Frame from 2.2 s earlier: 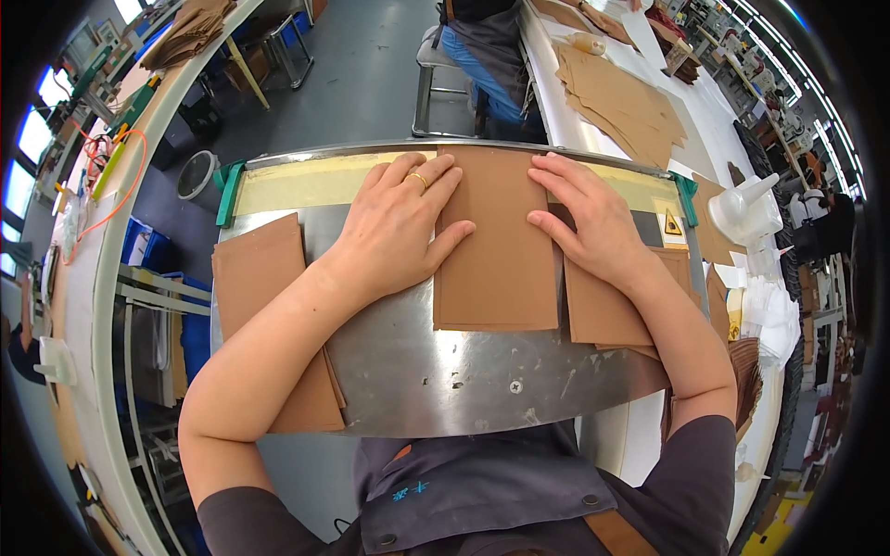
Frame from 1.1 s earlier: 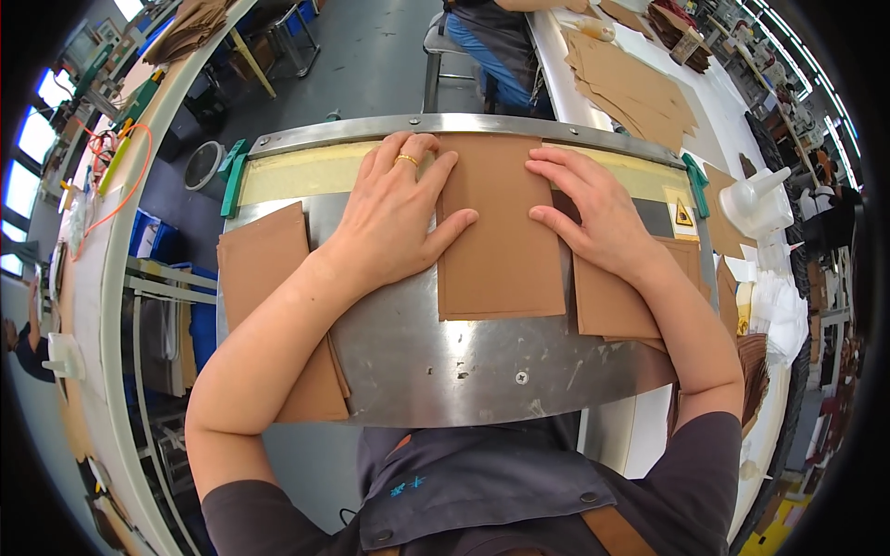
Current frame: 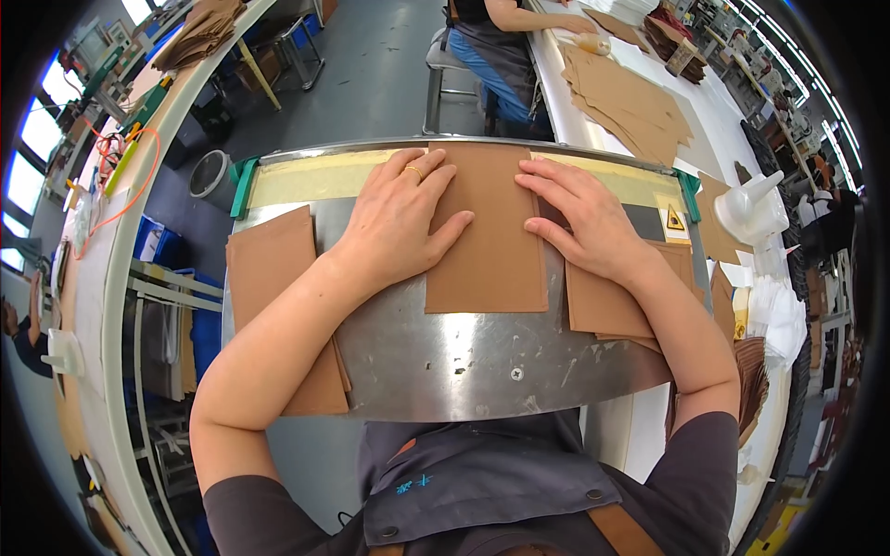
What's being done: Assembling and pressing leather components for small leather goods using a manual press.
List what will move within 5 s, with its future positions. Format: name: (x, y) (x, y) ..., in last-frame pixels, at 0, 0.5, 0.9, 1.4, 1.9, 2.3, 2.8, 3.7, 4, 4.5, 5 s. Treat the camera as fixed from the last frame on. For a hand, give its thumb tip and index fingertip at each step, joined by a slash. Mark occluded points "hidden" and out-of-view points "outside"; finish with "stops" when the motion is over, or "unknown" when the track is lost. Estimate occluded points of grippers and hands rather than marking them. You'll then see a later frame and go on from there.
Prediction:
brown rectangular leather piece: (485, 228) (488, 232) (487, 233) (483, 194) (485, 190) (484, 197) (572, 201) (622, 295) stops
brown rectangular leather piece: (278, 271) (278, 271) (278, 271) (278, 271) (278, 271) (278, 271) (287, 332) (283, 342) (312, 252) (469, 271) (500, 250)
stack of brown leather pieces: (289, 317) (289, 317) (289, 317) (289, 317) (289, 317) (289, 317) (289, 317) (340, 331) (336, 351) stops
left hand: (456, 215)/(447, 165) (456, 215)/(441, 166) (425, 215)/(444, 172) (474, 251)/(443, 185) (464, 235)/(425, 157) (456, 236)/(424, 165) (327, 249)/(288, 254) (213, 198)/(225, 222) (318, 50)/(324, 88) (451, 213)/(449, 176) (459, 219)/(465, 181)
right hand: (529, 225)/(525, 179) (525, 223)/(524, 174) (527, 213)/(527, 169) (537, 216)/(536, 173) (536, 215)/(543, 164) (529, 236)/(544, 169) (647, 200)/(654, 192) (408, 387)/(362, 315) (411, 394)/(368, 331) (520, 226)/(510, 191) (535, 216)/(534, 176)

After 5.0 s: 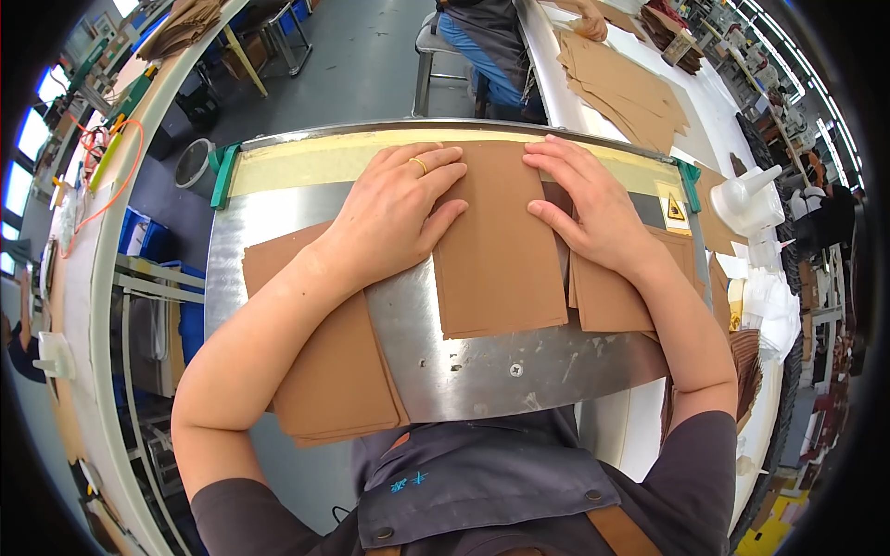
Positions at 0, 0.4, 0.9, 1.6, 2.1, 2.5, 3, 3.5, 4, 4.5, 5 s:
brown rectangular leather piece: (498, 239) (502, 217) (498, 220) (495, 226) (457, 238) (502, 237) (496, 215) (498, 220) (491, 226) (483, 177) (485, 175)
left hand: (453, 205)/(459, 165) (461, 200)/(452, 151) (457, 208)/(442, 146) (458, 210)/(447, 155) (497, 272)/(480, 271) (461, 206)/(458, 166) (450, 186)/(447, 145) (442, 188)/(438, 150) (416, 197)/(430, 163) (461, 230)/(422, 149) (457, 221)/(418, 140)
right hand: (533, 203)/(532, 161) (546, 190)/(548, 149) (536, 195)/(539, 148) (536, 197)/(541, 155) (533, 226)/(519, 196) (533, 223)/(523, 170) (532, 208)/(535, 155) (525, 214)/(530, 159) (528, 208)/(530, 158) (547, 194)/(545, 153) (536, 208)/(547, 154)

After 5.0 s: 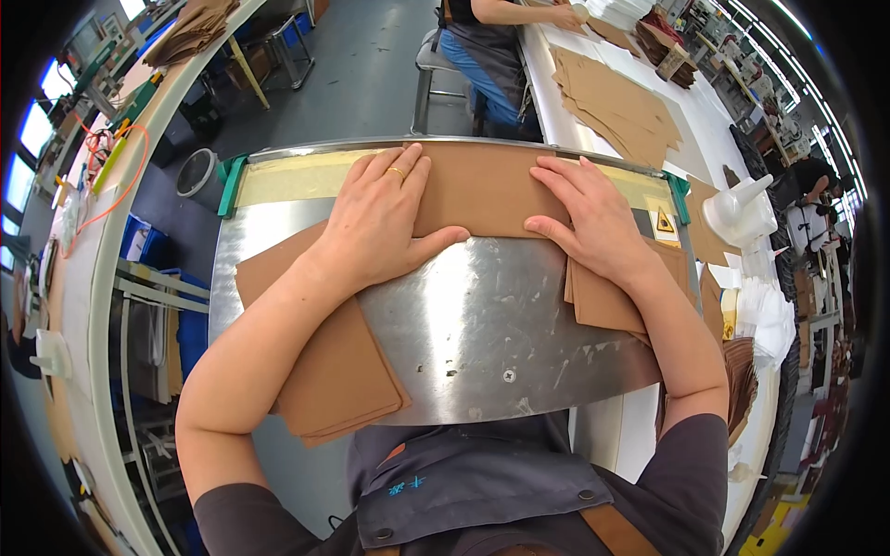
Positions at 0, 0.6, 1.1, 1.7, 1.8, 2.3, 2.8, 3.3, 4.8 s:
brown rectangular leather piece: (481, 190) (474, 196) (666, 107) (578, 326) (580, 331) (572, 329) (556, 318) (533, 260) (547, 209)
stack of brown leather pieces: (327, 342) (327, 342) (318, 338) (314, 328) stops
left hand: (454, 234)/(418, 157) (428, 255)/(413, 180) (367, 278)/(325, 262) (491, 292)/(493, 277) (493, 299)/(491, 287) (488, 269)/(475, 271) (494, 249)/(495, 241) (465, 197)/(467, 192) (468, 197)/(473, 163)
right hand: (530, 222)/(541, 171) (520, 249)/(534, 177) (724, 149)/(720, 135) (620, 353)/(626, 355) (620, 354)/(625, 356) (605, 369)/(617, 366) (514, 260)/(517, 234) (484, 414)/(439, 356) (556, 217)/(534, 198)

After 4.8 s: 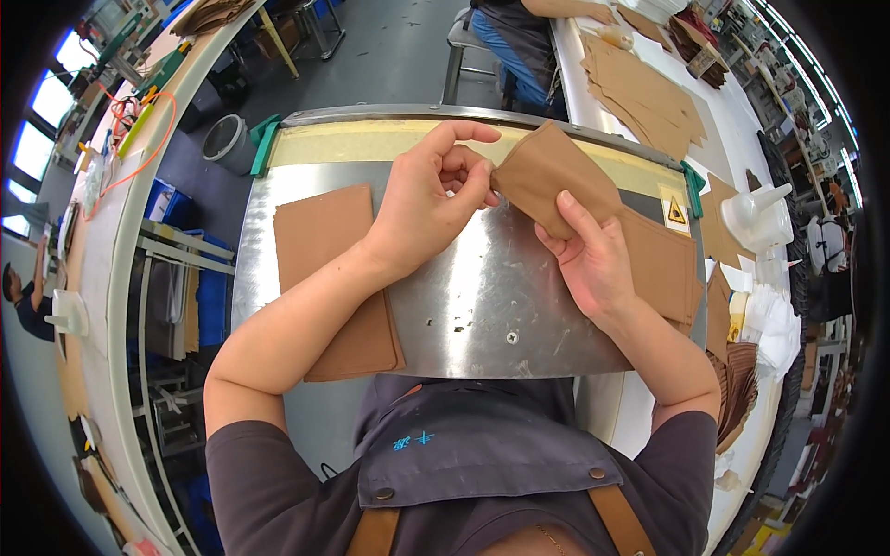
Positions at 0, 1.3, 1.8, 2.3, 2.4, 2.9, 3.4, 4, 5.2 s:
brown rectangular leather piece: (559, 186) (555, 198) (554, 207) (551, 200) (551, 197) (546, 199) (552, 190) (555, 187) (549, 214)
left hand: (486, 169)/(492, 138) (488, 155)/(488, 166) (450, 122)/(444, 149) (494, 175)/(480, 177) (493, 167)/(482, 176) (492, 157)/(496, 182) (493, 191)/(489, 188) (477, 164)/(469, 176) (485, 185)/(480, 189)
right hand: (567, 194)/(549, 175) (562, 207)/(548, 179) (560, 219)/(547, 194) (551, 215)/(537, 191) (549, 215)/(537, 192) (556, 216)/(543, 193) (573, 205)/(555, 180) (548, 215)/(540, 194) (538, 235)/(532, 207)

